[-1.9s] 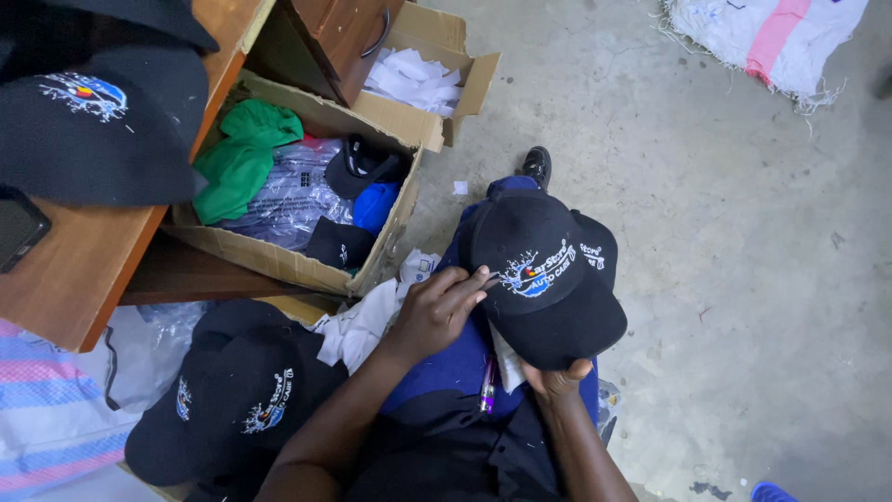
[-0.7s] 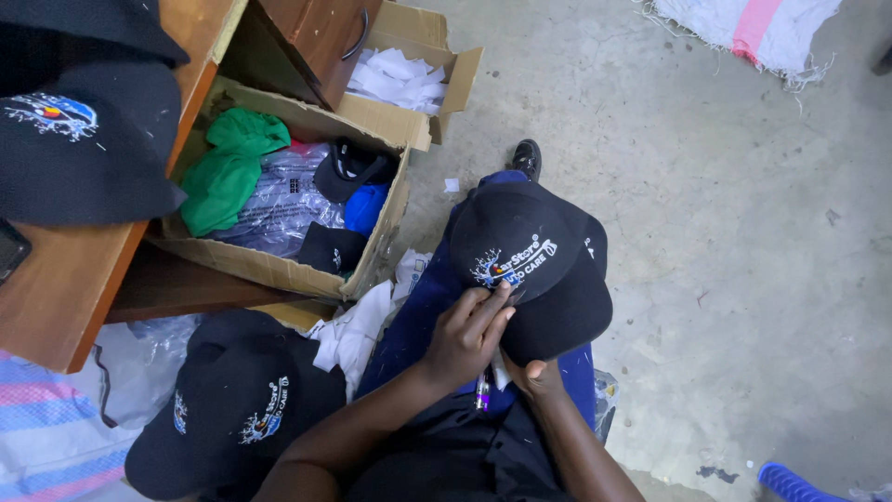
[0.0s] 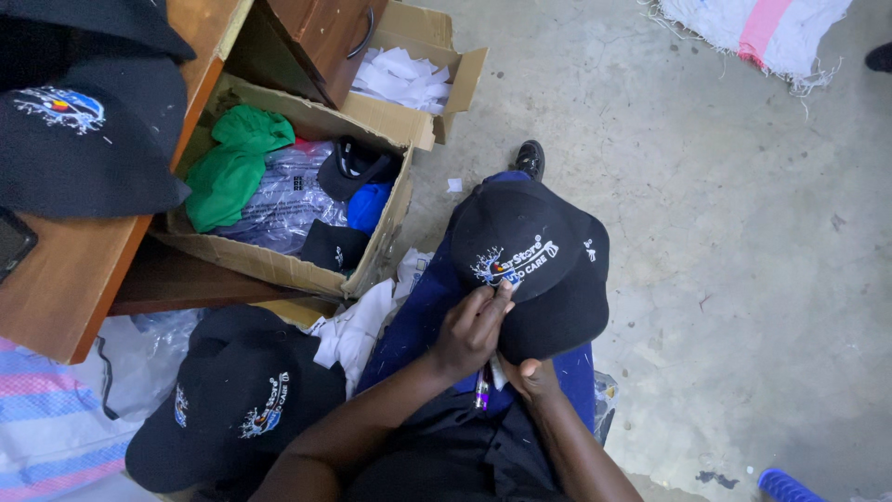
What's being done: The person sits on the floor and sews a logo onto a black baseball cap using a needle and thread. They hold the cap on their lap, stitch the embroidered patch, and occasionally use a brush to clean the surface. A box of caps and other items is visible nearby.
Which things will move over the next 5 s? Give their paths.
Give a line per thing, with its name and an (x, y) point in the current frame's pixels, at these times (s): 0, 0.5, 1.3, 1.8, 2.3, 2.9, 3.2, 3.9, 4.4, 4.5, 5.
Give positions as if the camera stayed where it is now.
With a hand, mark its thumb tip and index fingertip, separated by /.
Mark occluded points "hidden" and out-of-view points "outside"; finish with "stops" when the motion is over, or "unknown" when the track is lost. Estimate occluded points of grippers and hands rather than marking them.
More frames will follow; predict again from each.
black cap with embroidered logo: (528, 266) (557, 270) (349, 187) (337, 226) stops
black cap with embroidered logo: (595, 244) (595, 244) (595, 244) (547, 248) (529, 258) (534, 275) (527, 279) (529, 376) (556, 334) (560, 331) (571, 325)
blue brush with white bristles: (498, 371) (498, 371) (498, 371) (498, 371) (462, 353) (13, 308) outside (62, 301) stops
small pink thread snips: (505, 289) (530, 294) hidden hidden hidden hidden hidden hidden (461, 264) (461, 264) (484, 294)
left hand: (513, 313)/(514, 294) (530, 318)/(529, 291) (381, 248)/(376, 224) (503, 330)/(538, 331) (511, 337)/(521, 322) (165, 290)/(152, 252) (74, 275)/(24, 236) (490, 262)/(486, 258) (492, 263)/(487, 263) (493, 272)/(486, 271) (490, 302)/(493, 303)
right hand: (583, 381)/(540, 319) (566, 370)/(526, 306) (547, 315)/(547, 304) (575, 296)/(568, 282) (572, 296)/(563, 272) (597, 300)/(582, 275) (586, 310)/(573, 280) (566, 363)/(558, 362) (615, 340)/(585, 327) (639, 351)/(585, 313) (546, 341)/(568, 311)

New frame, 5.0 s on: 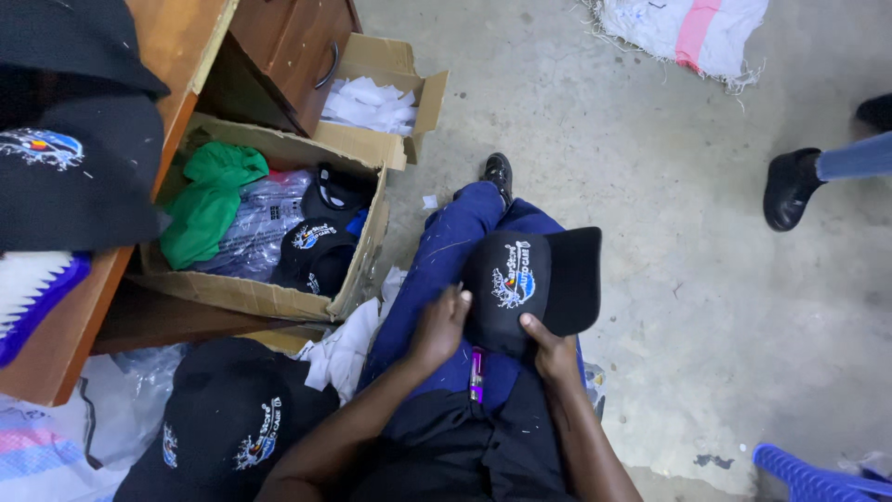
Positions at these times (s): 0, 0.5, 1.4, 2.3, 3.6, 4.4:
black cap with embroidered logo: (530, 286) (512, 286) stops
small pink thread snips: (459, 290) (464, 295) (475, 306) (472, 306) (477, 303) (475, 312)
left hand: (465, 296)/(469, 298) (481, 335)/(491, 304) (479, 326)/(489, 320) (479, 322)/(491, 314) (484, 318)/(495, 314) (471, 327)/(477, 308)
right hand: (522, 326)/(539, 296) (506, 324)/(519, 292) (506, 322)/(517, 292) (507, 328)/(516, 301) stops

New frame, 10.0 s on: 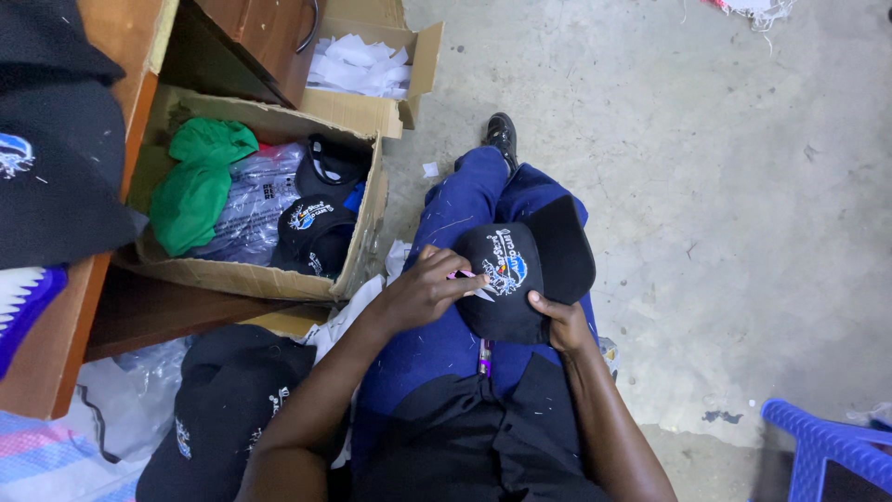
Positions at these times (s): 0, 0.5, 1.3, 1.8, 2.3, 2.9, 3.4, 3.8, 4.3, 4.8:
small pink thread snips: (471, 284) (472, 281) (475, 284) (475, 287) (477, 287) (475, 290) (474, 291) (471, 292) (475, 296) (478, 301)
left hand: (472, 301)/(485, 292) (477, 297)/(485, 296) (478, 301)/(492, 293) (478, 304)/(491, 293) (474, 305)/(491, 294) (474, 310)/(487, 302) (474, 313)/(495, 300) (470, 313)/(491, 300) (479, 318)/(492, 300) (473, 322)/(480, 300)

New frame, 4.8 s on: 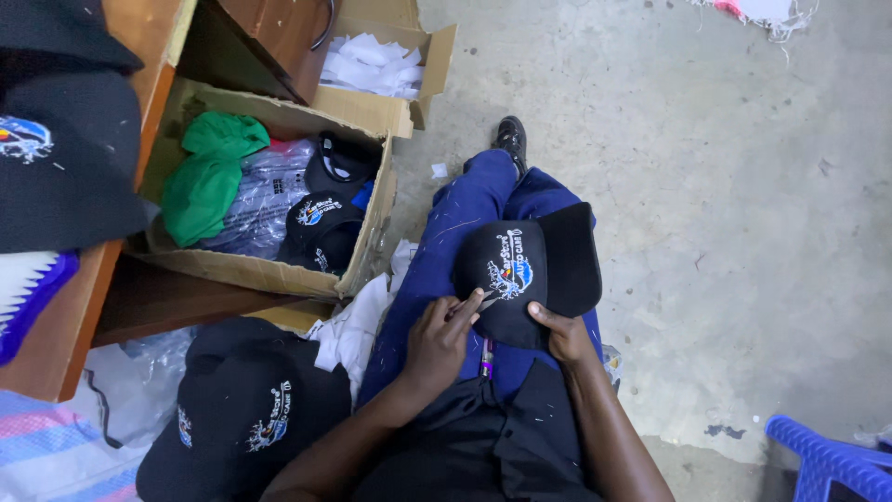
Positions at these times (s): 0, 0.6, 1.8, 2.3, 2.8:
small pink thread snips: (481, 303) (474, 298) (472, 288) stops
left hand: (475, 323)/(483, 302) (482, 321)/(488, 298) (468, 314)/(487, 293) (456, 307)/(483, 292) (461, 307)/(482, 291)
right hand: (533, 311)/(534, 281) (518, 324)/(521, 286) stops

